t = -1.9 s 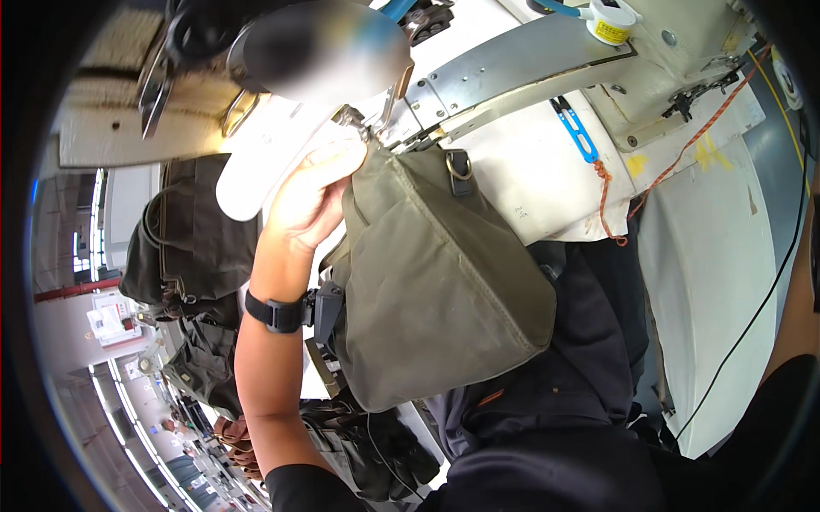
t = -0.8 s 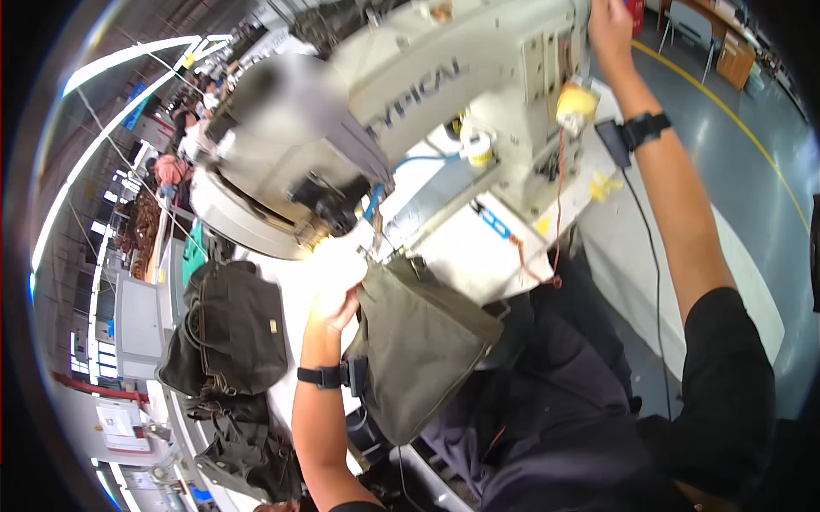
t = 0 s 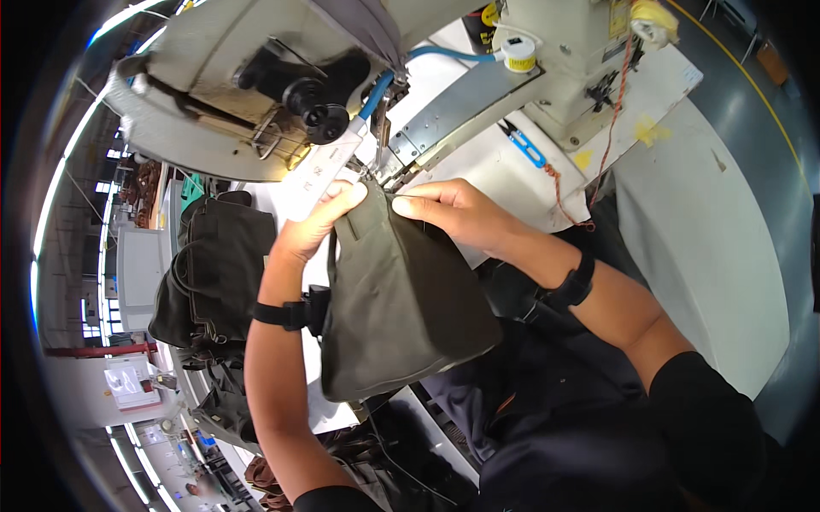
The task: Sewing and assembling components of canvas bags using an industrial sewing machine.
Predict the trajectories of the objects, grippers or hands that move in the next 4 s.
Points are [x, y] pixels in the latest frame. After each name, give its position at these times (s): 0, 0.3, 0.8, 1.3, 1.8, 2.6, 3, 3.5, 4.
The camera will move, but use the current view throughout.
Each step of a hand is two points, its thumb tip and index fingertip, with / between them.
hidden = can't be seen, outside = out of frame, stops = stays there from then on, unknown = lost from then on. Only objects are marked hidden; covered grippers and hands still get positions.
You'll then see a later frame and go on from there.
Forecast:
olive canvas bag with D-ring: [400, 297] [412, 297] [415, 289] [422, 278] [424, 276] [424, 272] stops
left hand: [357, 192]/[359, 200] [371, 208]/[368, 214] [375, 200]/[378, 200] [366, 196]/[363, 193] [370, 197]/[361, 198] [378, 196]/[357, 206] [378, 192]/[354, 206] [381, 195]/[378, 138] [372, 187]/[362, 170]
right hand: [399, 206]/[387, 212] [400, 210]/[388, 206] [400, 198]/[389, 200] [409, 173]/[402, 157] [404, 167]/[400, 154] [400, 166]/[416, 150] [397, 165]/[418, 150] stops

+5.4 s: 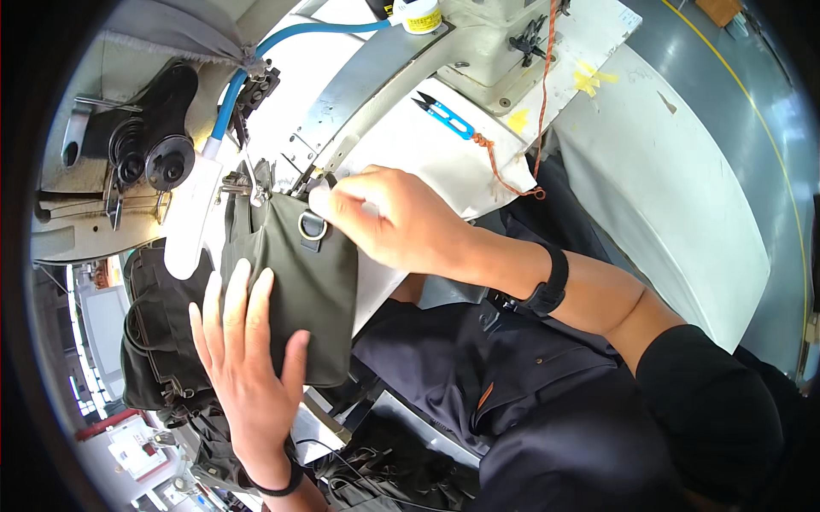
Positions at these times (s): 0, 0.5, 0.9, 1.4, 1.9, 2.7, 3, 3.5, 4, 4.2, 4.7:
olive canvas bag with D-ring: [292, 282] [283, 274] [282, 271] [281, 271] [279, 270] [281, 278] [281, 278] [281, 278] [267, 289] [268, 280] [261, 275]
left hand: [305, 337]/[265, 280] [321, 325]/[280, 289] [328, 328]/[289, 296] unknown
right hand: [320, 199]/[337, 216] [339, 128]/[348, 195] [341, 137]/[353, 186] [333, 139]/[351, 173] [335, 152]/[349, 175] [438, 105]/[380, 123] [442, 135]/[392, 133] [398, 146]/[367, 156] [336, 232]/[332, 219] [322, 228]/[318, 233] [267, 186]/[324, 220]

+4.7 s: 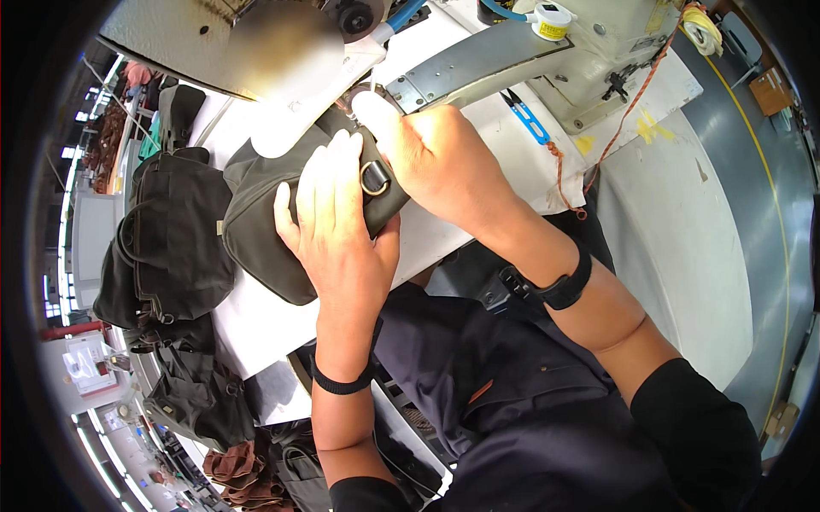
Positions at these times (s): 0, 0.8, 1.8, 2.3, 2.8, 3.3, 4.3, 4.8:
olive canvas bag with D-ring: [307, 205] [310, 204] [293, 202] [290, 197] [284, 198] [292, 201] [295, 187] [306, 177]
left hand: [383, 212]/[356, 139] [382, 219]/[358, 144] [377, 205]/[344, 152] [370, 171]/[355, 169] [370, 164]/[356, 171] [362, 163]/[357, 170] [343, 137]/[339, 143] [393, 201]/[383, 166]
right hand: [369, 110]/[405, 167] [394, 159]/[373, 150] [398, 176]/[390, 170] [400, 194]/[402, 182] [390, 193]/[383, 189] [393, 186]/[385, 187] [402, 167]/[392, 162] [404, 175]/[385, 163]

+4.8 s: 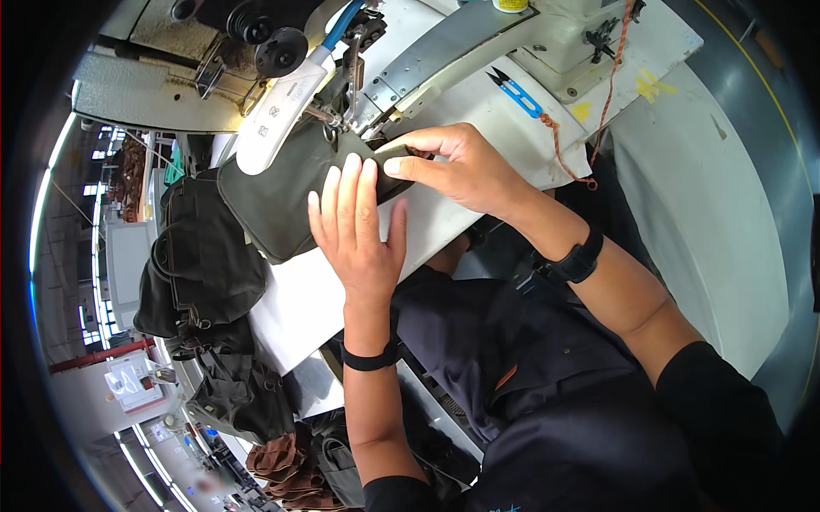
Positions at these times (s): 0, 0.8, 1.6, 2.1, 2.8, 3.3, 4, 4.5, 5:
olive canvas bag with D-ring: [307, 186] [287, 188] [300, 156] [302, 162] [273, 176] [272, 170] [275, 165] [272, 166] [290, 174]
left hand: [388, 196]/[369, 166] [369, 189]/[352, 148] [351, 178]/[334, 153] [343, 183]/[341, 149] [356, 184]/[351, 149] [355, 183]/[352, 147] [353, 185]/[355, 146] [347, 189]/[352, 147] [404, 180]/[341, 144]
right hand: [389, 171]/[373, 162] [376, 140]/[370, 152] [370, 141]/[364, 115] [364, 134]/[348, 121] [367, 120]/[369, 113] [366, 114]/[370, 108] [371, 114]/[373, 115] [368, 114]/[372, 116] [373, 100]/[368, 96]

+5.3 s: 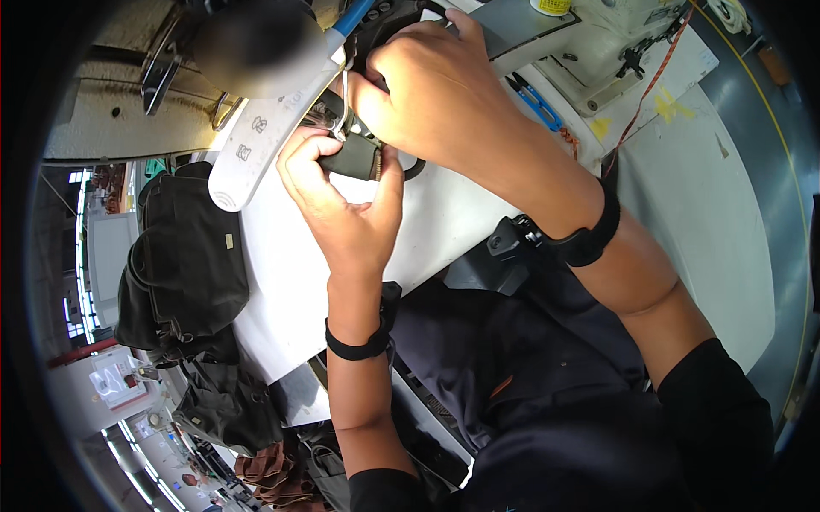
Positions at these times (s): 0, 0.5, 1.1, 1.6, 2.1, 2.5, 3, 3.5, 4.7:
olive canvas bag with D-ring: [346, 128] [331, 137] [330, 134] [323, 129] [330, 126] [335, 124] [344, 110] [348, 110] [348, 115]
left hand: [400, 157]/[335, 135] [368, 167]/[341, 145] [352, 168]/[338, 143] [353, 169]/[338, 154] [352, 166]/[344, 149] [355, 166]/[349, 152] [358, 170]/[347, 149] [360, 181]/[353, 149] [346, 163]/[345, 147]
right hand: [361, 86]/[385, 89] [374, 122]/[367, 112] [369, 122]/[369, 119] [414, 59]/[423, 52] [358, 109]/[388, 104] [362, 109]/[388, 106] [405, 132]/[408, 120] [370, 155]/[373, 179] [370, 144]/[365, 165]

